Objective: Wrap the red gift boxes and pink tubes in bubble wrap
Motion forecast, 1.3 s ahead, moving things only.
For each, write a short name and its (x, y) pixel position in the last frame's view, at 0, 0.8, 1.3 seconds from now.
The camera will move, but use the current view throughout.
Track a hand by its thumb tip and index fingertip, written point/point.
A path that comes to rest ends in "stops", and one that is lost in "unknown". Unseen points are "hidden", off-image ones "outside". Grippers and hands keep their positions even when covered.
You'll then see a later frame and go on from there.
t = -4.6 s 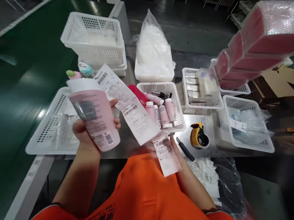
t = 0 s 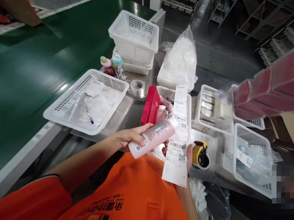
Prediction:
large pink bottle with white cap: (153, 137) (145, 137) (141, 136)
strip of white shipping labels: (178, 139) (177, 125) (174, 115)
left hand: (145, 146)/(157, 128) (136, 146)/(150, 129) (137, 133)/(150, 132)
right hand: (190, 141)/(169, 139) (181, 130)/(176, 127) (178, 116)/(178, 117)

